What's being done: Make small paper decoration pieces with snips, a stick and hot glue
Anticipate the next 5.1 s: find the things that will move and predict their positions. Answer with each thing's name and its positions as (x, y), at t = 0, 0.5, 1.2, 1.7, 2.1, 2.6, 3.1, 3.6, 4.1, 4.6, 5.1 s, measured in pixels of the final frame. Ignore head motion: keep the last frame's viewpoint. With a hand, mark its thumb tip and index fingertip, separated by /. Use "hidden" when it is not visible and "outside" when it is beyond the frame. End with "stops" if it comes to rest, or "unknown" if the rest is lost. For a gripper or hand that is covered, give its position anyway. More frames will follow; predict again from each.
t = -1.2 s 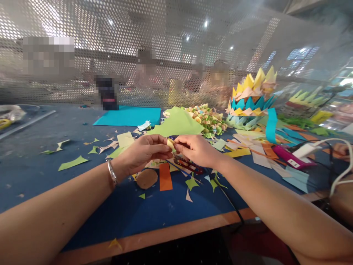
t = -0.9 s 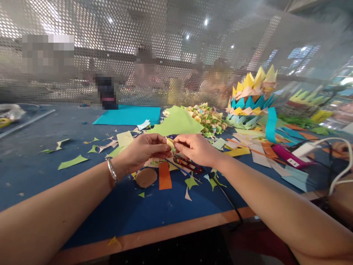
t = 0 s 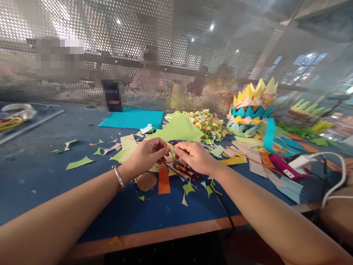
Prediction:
small yellow paper piece: (171, 149) (170, 147) (123, 167) (120, 171) (118, 170) stops
orange paper rectangle: (164, 180) (164, 180) (164, 180) (164, 180) (164, 180) (164, 180) (171, 163) (167, 154) (167, 152) (156, 140) (157, 139)
red-handled snips: (184, 169) (184, 169) (180, 164) (180, 158) (181, 151) (181, 156) (174, 148) (174, 145) (177, 149) (173, 145) (176, 147)
left hand: (172, 149)/(168, 153) (171, 153)/(163, 158) (122, 171)/(111, 180) (121, 167)/(116, 172) (154, 173)/(158, 171) (160, 171)/(162, 172) (172, 153)/(171, 156) (167, 148)/(163, 151) (172, 150)/(171, 153) (159, 137)/(159, 142) (161, 138)/(162, 141)
right hand: (174, 150)/(177, 159) (175, 151)/(178, 157) (181, 164)/(185, 168) (184, 163)/(187, 162) (184, 153)/(188, 153) (182, 152)/(187, 152) (173, 155)/(179, 155) (168, 149)/(168, 148) (170, 152)/(171, 154) (172, 144)/(176, 153) (170, 148)/(176, 156)

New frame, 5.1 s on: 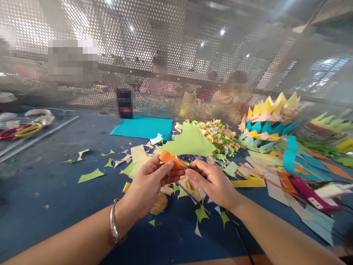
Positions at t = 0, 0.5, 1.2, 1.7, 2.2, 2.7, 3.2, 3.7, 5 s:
orange paper rectangle: (172, 160) (173, 160) (173, 162) (173, 164) (174, 168) (175, 170) (177, 172) (178, 172) (179, 175)
red-handled snips: (191, 168) (191, 167) (193, 169) (194, 170) (195, 172) (196, 173) stops
left hand: (178, 161)/(177, 163) (178, 162)/(178, 162) (178, 163)/(178, 164) (182, 167)/(178, 168) (184, 169)/(180, 171) (186, 171)/(181, 173) (187, 174)/(183, 176) (184, 172)/(182, 176) (186, 175)/(186, 180)
right hand: (186, 172)/(192, 179) (187, 172)/(193, 179) (188, 171)/(195, 180) (188, 172)/(197, 182) (188, 172)/(198, 183) (189, 174)/(197, 185) stops

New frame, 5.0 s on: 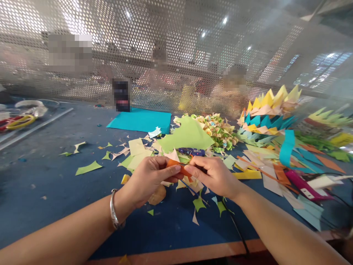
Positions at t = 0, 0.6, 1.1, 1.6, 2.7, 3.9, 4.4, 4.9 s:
orange paper rectangle: (178, 167) (179, 167) (180, 169) (183, 172) (187, 175) (188, 182) (159, 181) hidden
left hand: (185, 167)/(184, 172) (184, 166)/(180, 170) (185, 167)/(181, 172) (185, 169)/(183, 173) (188, 172)/(186, 176) (188, 177)/(187, 180) (160, 162)/(157, 173) (177, 175)/(181, 173)
right hand: (186, 168)/(194, 178) (186, 168)/(194, 179) (186, 169)/(195, 178) (187, 170)/(196, 178) (186, 172)/(197, 180) (185, 173)/(195, 182) (184, 169)/(196, 175) (185, 163)/(197, 170)

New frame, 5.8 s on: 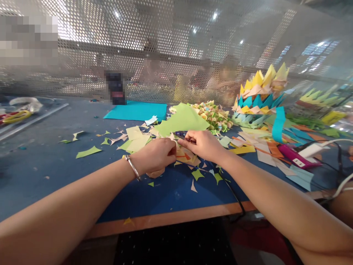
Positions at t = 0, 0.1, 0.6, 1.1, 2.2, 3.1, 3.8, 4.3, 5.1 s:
red-handled snips: (186, 139) (185, 140) (181, 151) (186, 157) stops
thin orange paper sliver: (185, 154) (185, 154) (175, 131) (176, 132) (175, 143) (173, 134) (175, 141) (175, 141) (178, 135)
left hand: (171, 156)/(173, 158) (172, 150)/(172, 153) (173, 135)/(170, 131) (174, 137)/(169, 133) (179, 146)/(179, 145) (175, 139)/(174, 143) (178, 145)/(179, 150) (181, 148)/(178, 153) (182, 142)/(181, 150)
right hand: (176, 142)/(188, 147) (176, 143)/(189, 147) (178, 153)/(187, 154) (183, 134)/(182, 129) (179, 137)/(180, 139) (177, 140)/(176, 141) (175, 143)/(178, 140) (176, 142)/(178, 136) (183, 133)/(182, 132)

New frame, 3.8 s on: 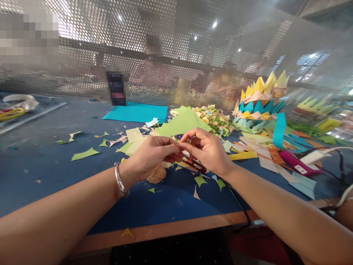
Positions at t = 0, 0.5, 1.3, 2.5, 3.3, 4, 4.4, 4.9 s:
thin orange paper sliver: (179, 145) (179, 145) (183, 138) (186, 149) (182, 147) (180, 146) (180, 146) (179, 143)
left hand: (183, 149)/(184, 154) (187, 153)/(183, 157) (188, 146)/(186, 154) (189, 155)/(191, 162) (188, 157)/(180, 148) (183, 152)/(176, 145) (183, 153)/(178, 147) (182, 147)/(176, 141)
right hand: (180, 146)/(182, 144) (180, 146)/(183, 140) (189, 137)/(187, 135) (190, 146)/(188, 146) (185, 148)/(183, 148) (183, 148)/(181, 147) (182, 147)/(183, 149) (181, 147)/(182, 150)

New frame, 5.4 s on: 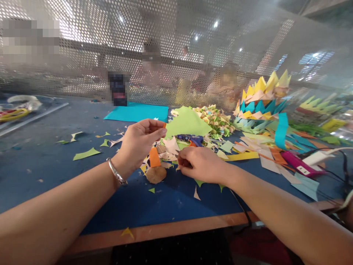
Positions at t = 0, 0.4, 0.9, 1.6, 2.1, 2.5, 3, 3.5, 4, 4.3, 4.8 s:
thin blue stick: hidden (184, 147) (183, 143) (182, 148) (182, 148) (181, 147) (180, 146) (180, 147) (180, 149) (181, 148) (190, 130)
thin orange paper sliver: (164, 126) (163, 129) (176, 143) (174, 152) (173, 152) (175, 149) (175, 148) (172, 150) (172, 154) (172, 154) (174, 140)
left hand: (169, 131)/(165, 127) (167, 129)/(163, 127) (179, 146)/(177, 144) (181, 142)/(174, 150) (177, 146)/(171, 156) (178, 147)/(177, 150) (178, 147)/(178, 147) (172, 147)/(173, 154) (177, 148)/(175, 154) (178, 149)/(176, 154) (175, 136)/(173, 139)
right hand: (184, 167)/(184, 168) (188, 155)/(189, 156) (187, 151)/(190, 151) (187, 153)/(190, 154) (187, 152)/(190, 153) (185, 151)/(187, 153) (184, 151)/(186, 154) (184, 150)/(185, 154) (183, 153)/(186, 156) (183, 152)/(186, 154) (184, 139)/(192, 150)

